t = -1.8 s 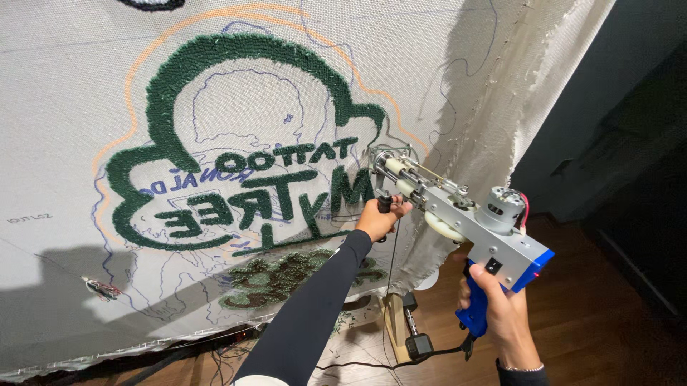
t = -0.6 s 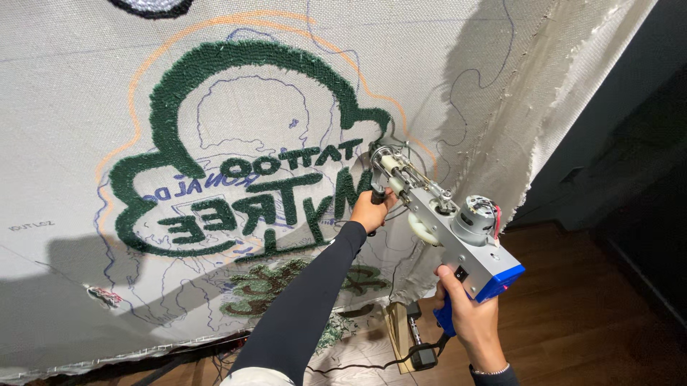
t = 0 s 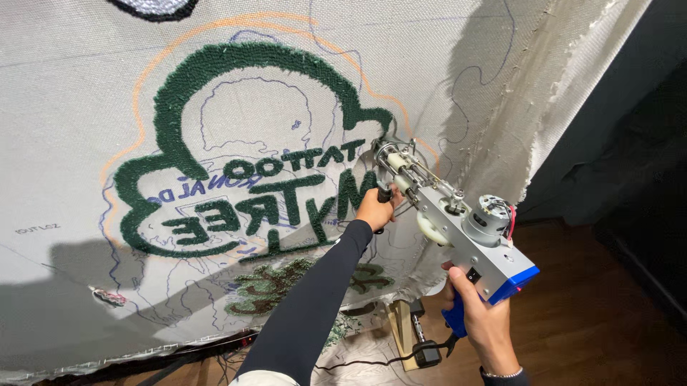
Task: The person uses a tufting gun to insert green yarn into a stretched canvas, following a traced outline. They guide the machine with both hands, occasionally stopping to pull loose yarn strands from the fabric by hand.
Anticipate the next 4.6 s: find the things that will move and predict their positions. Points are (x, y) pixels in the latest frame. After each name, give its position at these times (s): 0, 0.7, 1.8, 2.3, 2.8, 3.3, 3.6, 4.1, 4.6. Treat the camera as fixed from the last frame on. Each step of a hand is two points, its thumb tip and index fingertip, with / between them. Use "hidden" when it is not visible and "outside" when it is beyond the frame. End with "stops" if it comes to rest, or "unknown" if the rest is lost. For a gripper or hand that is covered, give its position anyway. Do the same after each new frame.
silver and blue tufting gun: (464, 238) (513, 253) (489, 244) (456, 231) (462, 234) (467, 237) (492, 243) (520, 251) (498, 250)
left hand: (400, 198)/(400, 198) (424, 214)/(425, 216) (410, 217)/(410, 222) (397, 200)/(396, 195) (398, 196)/(397, 194) (397, 198)/(398, 198) (411, 208)/(411, 202) (429, 210)/(426, 208) (418, 222)/(414, 227)
right hand: (452, 271)/(448, 270) (519, 305)/(492, 286) (493, 285)/(473, 277) (448, 266)/(443, 270) (452, 266)/(443, 269) (459, 272)/(449, 268) (498, 287)/(473, 280) (530, 301)/(497, 286) (507, 297)/(478, 287)

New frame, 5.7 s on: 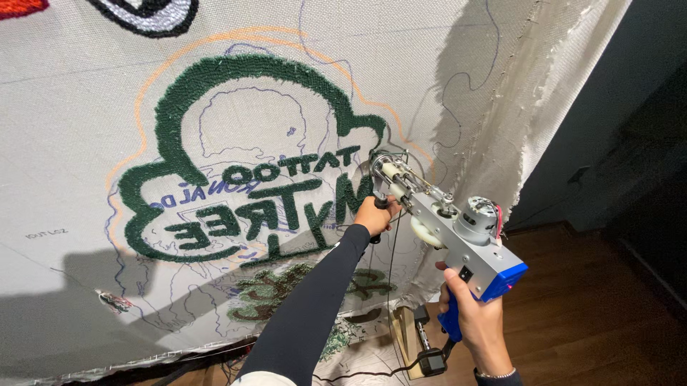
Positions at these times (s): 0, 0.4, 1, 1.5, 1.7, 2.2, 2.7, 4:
silver and blue tufting gun: (456, 237) (451, 235) (455, 236) (466, 242) (486, 246) (507, 247) (510, 252) (488, 249)
left hand: (399, 205)/(400, 204) (393, 201)/(393, 201) (393, 198)/(390, 202) (401, 205)/(400, 201) (411, 213)/(407, 210) (420, 211)/(419, 205) (422, 216)/(423, 221) (410, 228)/(409, 232)
right hand: (447, 271)/(441, 267) (442, 269)/(436, 266) (444, 265)/(439, 269) (460, 279)/(450, 271) (490, 289)/(467, 276) (514, 296)/(484, 280) (519, 302)/(487, 281) (496, 289)/(470, 280)

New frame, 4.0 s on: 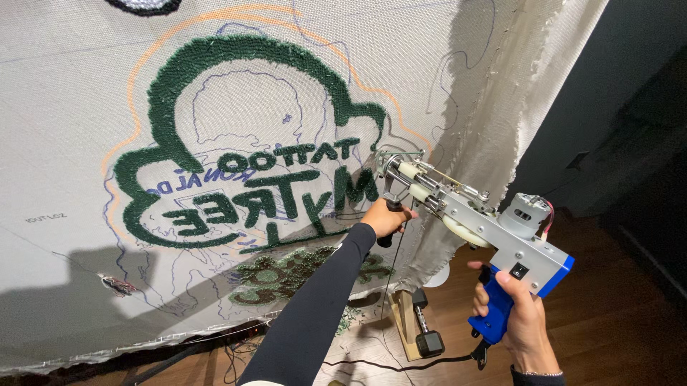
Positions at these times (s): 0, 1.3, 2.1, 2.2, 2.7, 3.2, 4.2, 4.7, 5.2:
silver and blue tufting gun: (493, 234) (458, 225) (457, 217) (458, 217) (463, 215) (489, 220) (492, 227) (486, 224) (459, 220)
left hand: (413, 214)/(412, 218) (397, 186)/(396, 184) (395, 180)/(396, 177) (396, 180)/(395, 178) (398, 179)/(399, 175) (412, 193)/(409, 185) (416, 207)/(412, 210) (410, 209)/(406, 211) (399, 190)/(397, 193)
right hand: (501, 273)/(474, 265) (449, 257)/(445, 260) (448, 251)/(444, 251) (449, 250)/(445, 253) (455, 251)/(451, 250) (493, 262)/(468, 254) (501, 269)/(473, 263) (492, 265)/(467, 260) (453, 256)/(452, 246)

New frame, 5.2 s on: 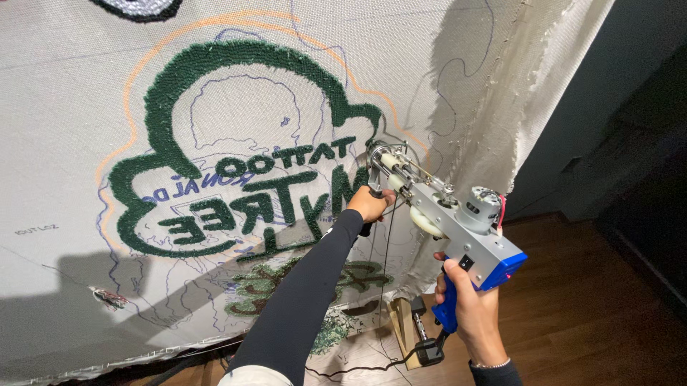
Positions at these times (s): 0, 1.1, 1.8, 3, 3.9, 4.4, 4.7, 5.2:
silver and blue tufting gun: (455, 225) (454, 223) (456, 222) (505, 236) (483, 233) (472, 226) (460, 223) (455, 222)
left hand: (395, 196)/(393, 198) (391, 184)/(392, 180) (392, 181)/(393, 178) (417, 200)/(415, 204) (406, 214)/(399, 217) (399, 208)/(396, 210) (397, 196)/(394, 195) (393, 192)/(392, 195)
right hand: (450, 262)/(449, 252) (443, 255)/(435, 257) (446, 255)/(437, 256) (513, 283)/(482, 270) (489, 276)/(464, 270) (475, 266)/(455, 260) (458, 262)/(445, 256) (452, 258)/(443, 260)

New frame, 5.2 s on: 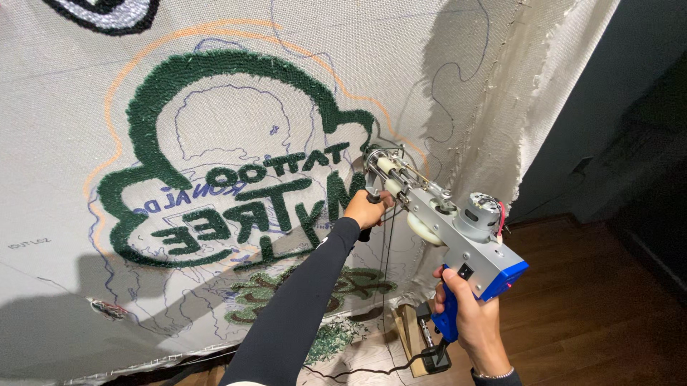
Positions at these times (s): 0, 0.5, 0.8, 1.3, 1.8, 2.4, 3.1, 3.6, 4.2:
silver and blue tufting gun: (454, 233) (456, 233) (456, 232) (457, 230) (458, 232) (481, 242) (503, 253) (489, 249) (478, 242)
left hand: (391, 200)/(391, 204) (389, 199)/(393, 198) (391, 195)/(392, 191) (390, 193)/(392, 189) (392, 191)/(392, 189) (406, 208)/(405, 207) (415, 221)/(420, 222) (410, 226)/(405, 232) (410, 216)/(404, 218)
right hand: (448, 271)/(439, 273) (449, 272)/(440, 272) (447, 271)/(439, 271) (449, 269)/(439, 269) (450, 271)/(439, 270) (481, 289)/(460, 277) (510, 303)/(479, 290) (496, 294)/(470, 285) (477, 285)/(460, 277)

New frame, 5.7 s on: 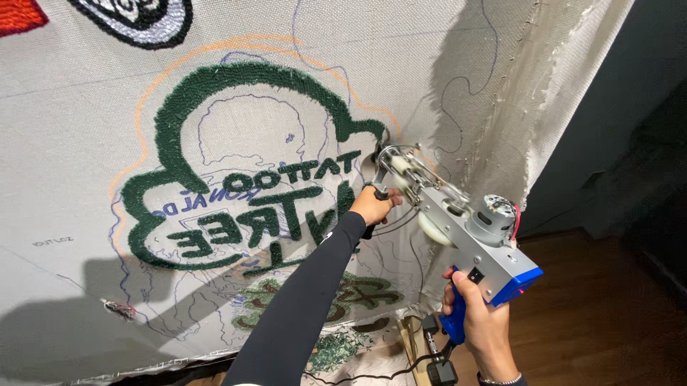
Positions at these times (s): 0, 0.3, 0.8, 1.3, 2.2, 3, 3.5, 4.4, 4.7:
silver and blue tufting gun: (466, 238) (468, 237) (469, 236) (471, 233) (472, 228) (479, 225) (522, 249) (499, 279) (498, 276)
left hand: (400, 199)/(401, 195) (400, 198)/(403, 195) (401, 196)/(403, 190) (402, 194)/(402, 186) (402, 186)/(403, 180) (408, 179)/(406, 175) (423, 205)/(425, 203) (404, 259)/(404, 252) (396, 249)/(400, 252)
right hand: (458, 275)/(451, 277) (459, 274)/(450, 274) (459, 273)/(450, 273) (461, 272)/(450, 270) (461, 267)/(453, 268) (466, 266)/(456, 264) (526, 307)/(494, 285) (527, 334)/(513, 330) (517, 325)/(509, 323)

